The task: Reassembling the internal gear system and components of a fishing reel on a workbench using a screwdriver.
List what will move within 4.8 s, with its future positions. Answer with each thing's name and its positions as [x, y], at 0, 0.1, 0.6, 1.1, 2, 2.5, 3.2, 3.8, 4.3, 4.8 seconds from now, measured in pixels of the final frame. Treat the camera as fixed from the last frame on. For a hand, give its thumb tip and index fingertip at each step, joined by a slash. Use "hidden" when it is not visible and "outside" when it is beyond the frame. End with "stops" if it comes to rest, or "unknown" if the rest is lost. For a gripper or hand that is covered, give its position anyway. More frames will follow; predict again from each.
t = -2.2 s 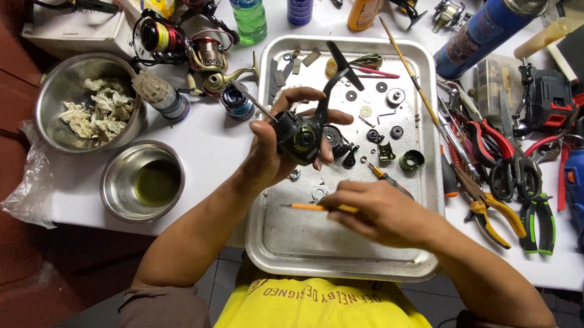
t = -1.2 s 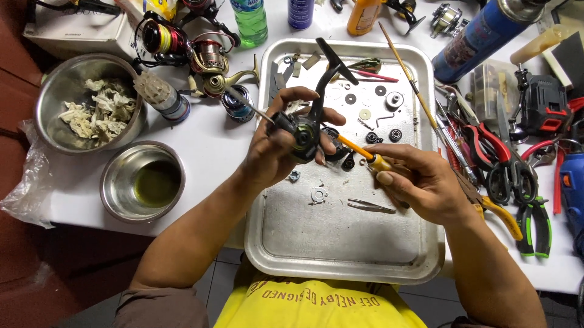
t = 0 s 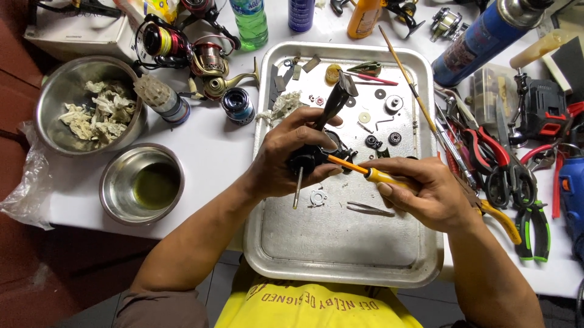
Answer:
black fishing reel body: [308, 157] [308, 156] [310, 154] [287, 123] [303, 143] [297, 144] [304, 151] [305, 150] [308, 156] [306, 165]
yellow-handled screwdriver with orange shaft: [372, 174] [372, 175] [372, 172] [376, 160] [366, 173] [370, 168] [370, 172] [368, 169] [369, 173] [368, 177]
left hand: [339, 167]/[336, 147] [339, 167]/[336, 146] [339, 169]/[338, 141] [253, 90]/[303, 99] [254, 117]/[328, 119] [240, 106]/[322, 121] [334, 185]/[330, 127] [335, 158]/[333, 133] [336, 164]/[333, 146] [339, 169]/[329, 160]
right hand: [380, 188]/[363, 170] [380, 187]/[362, 170] [380, 185]/[362, 165] [388, 183]/[374, 150] [381, 189]/[369, 165] [384, 186]/[372, 162] [383, 186]/[370, 163] [374, 185]/[369, 165] [381, 181]/[367, 163] [371, 190]/[366, 170]

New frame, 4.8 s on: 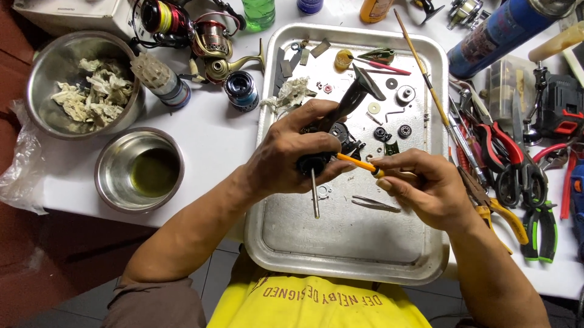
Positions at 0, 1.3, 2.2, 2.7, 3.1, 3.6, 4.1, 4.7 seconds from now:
black fishing reel body: [316, 157] [315, 141] [318, 149] [312, 141] [302, 115] [305, 118] [310, 133] [306, 121]
yellow-handled screwdriver with orange shaft: [379, 171] [383, 164] [381, 167] [380, 157] [371, 160] [359, 169] [357, 172] [362, 163]
left hand: [351, 163]/[341, 152] [339, 159]/[344, 124] [348, 160]/[358, 139] [340, 150]/[349, 127] [295, 105]/[313, 84] [311, 119]/[323, 94] [339, 143]/[340, 132] [333, 123]/[330, 116]
right hand: [381, 185]/[376, 165] [383, 175]/[379, 158] [382, 174]/[367, 158] [388, 161]/[372, 149] [371, 172]/[361, 153] [361, 177]/[349, 161] [354, 184]/[347, 164] [379, 169]/[354, 155]

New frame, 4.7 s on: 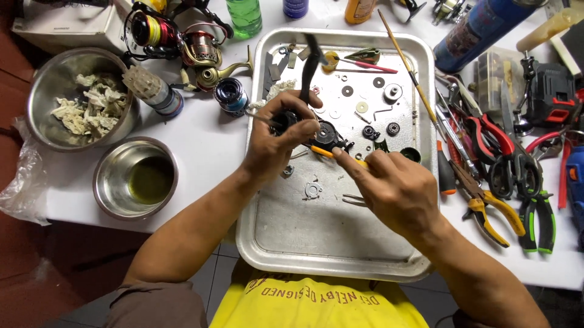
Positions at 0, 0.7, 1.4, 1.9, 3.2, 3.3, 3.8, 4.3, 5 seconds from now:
black fishing reel body: [288, 121] [301, 138] [304, 135] [306, 142] [304, 130] [305, 127] [305, 137] stops
yellow-handled screwdriver with orange shaft: [348, 160] [357, 170] [353, 168] [350, 176] [358, 170] [359, 170] [363, 158] [365, 155] [375, 152]
left hand: [314, 122]/[312, 116] [257, 101]/[326, 128] [311, 164]/[326, 134] [328, 144]/[327, 142] [332, 136]/[325, 132] [332, 138]/[324, 133] [312, 128]/[325, 129] [312, 126]/[328, 130] [302, 111]/[324, 119]
right hand: [364, 166]/[339, 153] [359, 181]/[348, 162] [359, 179]/[344, 163] [349, 185]/[332, 164] [364, 178]/[355, 157] [370, 195]/[376, 138] [389, 173]/[406, 138] [394, 179]/[410, 142] [394, 169]/[405, 153]

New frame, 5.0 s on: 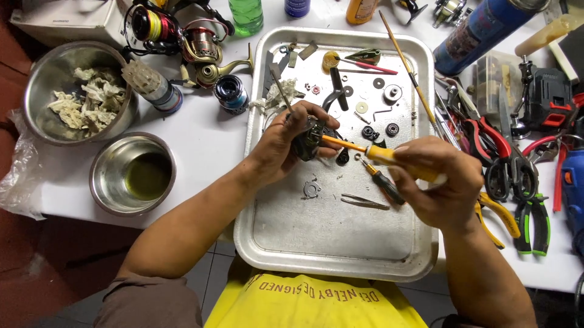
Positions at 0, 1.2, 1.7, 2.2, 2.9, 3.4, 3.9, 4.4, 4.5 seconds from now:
black fishing reel body: [308, 138] [303, 139] [294, 140] [290, 143] [290, 146] [290, 145] [289, 146] stops
yellow-handled screwdriver with orange shaft: [372, 152] [375, 151] [365, 154] [367, 156] [368, 159] [367, 160] [365, 159] [359, 155] [359, 157]
left hand: [301, 111]/[323, 119] [329, 156]/[326, 134] [324, 147]/[324, 134] [320, 152]/[321, 136] [322, 152]/[317, 133] [323, 152]/[315, 127] [322, 152]/[319, 141] [319, 146]/[313, 134] [321, 146]/[315, 136]
right hand: [391, 170]/[402, 154] [400, 167]/[410, 150] [387, 170]/[393, 154] [385, 171]/[393, 157] [394, 171]/[394, 154] [393, 181]/[395, 158] [383, 174]/[388, 159] [385, 172]/[376, 158] [385, 169]/[383, 154]

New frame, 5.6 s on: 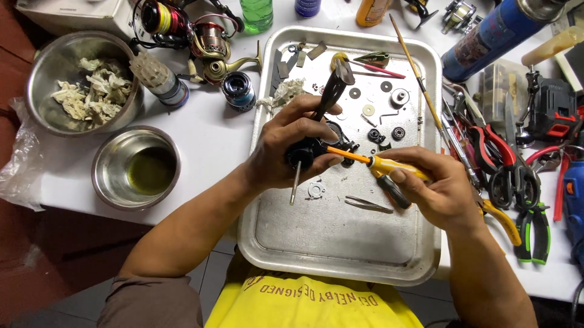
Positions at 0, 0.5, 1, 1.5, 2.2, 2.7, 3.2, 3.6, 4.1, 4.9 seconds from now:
black fishing reel body: [307, 149] [305, 148] [307, 152] [307, 154] [305, 142] [306, 134] [305, 137] [307, 149] [309, 148] [310, 141]
yellow-handled screwdriver with orange shaft: [375, 162] [376, 166] [375, 168] [373, 174] [388, 164] [373, 165] [373, 167] [373, 168] [377, 161] [380, 159]
left hand: [340, 155]/[338, 138] [336, 155]/[329, 139] [340, 157]/[330, 145] [343, 165]/[333, 149] [341, 157]/[339, 130] [320, 149]/[329, 121] [326, 153]/[332, 127] [338, 157]/[351, 125] [337, 154]/[352, 123] [328, 147]/[345, 112]
right hand: [389, 173]/[378, 159] [390, 193]/[408, 162] [380, 180]/[377, 160] [390, 176]/[374, 150] [392, 164]/[382, 154] [377, 179]/[373, 158] [375, 184]/[367, 159] [383, 180]/[368, 159] [381, 167]/[377, 146] [379, 178]/[398, 136]

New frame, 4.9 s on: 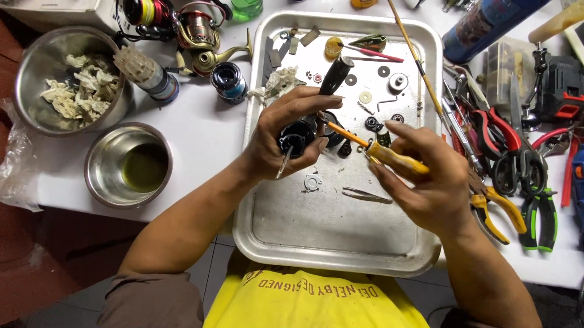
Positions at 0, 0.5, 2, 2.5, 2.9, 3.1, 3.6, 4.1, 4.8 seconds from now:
black fishing reel body: [299, 133] [290, 128] [275, 107] [280, 110] [282, 117] [283, 118] [292, 120] [289, 117] [290, 122]
yellow-handled screwdriver with orange shaft: [373, 149] [365, 139] [375, 141] [356, 157] [348, 160] [346, 159] [346, 162] stops
left hand: [319, 138]/[334, 100] [315, 131]/[321, 92] [253, 76]/[295, 60] [245, 66]/[306, 69] [251, 73]/[310, 85] [258, 78]/[306, 95] [287, 90]/[306, 103] [308, 103]/[308, 105] [305, 104]/[304, 107]
right hand: [373, 169]/[392, 124] [374, 160]/[379, 139] [381, 155]/[385, 134] [367, 173]/[368, 153] [362, 173]/[358, 158] [360, 172]/[355, 158] [364, 174]/[351, 159] [358, 173]/[342, 163] [367, 180]/[370, 140]

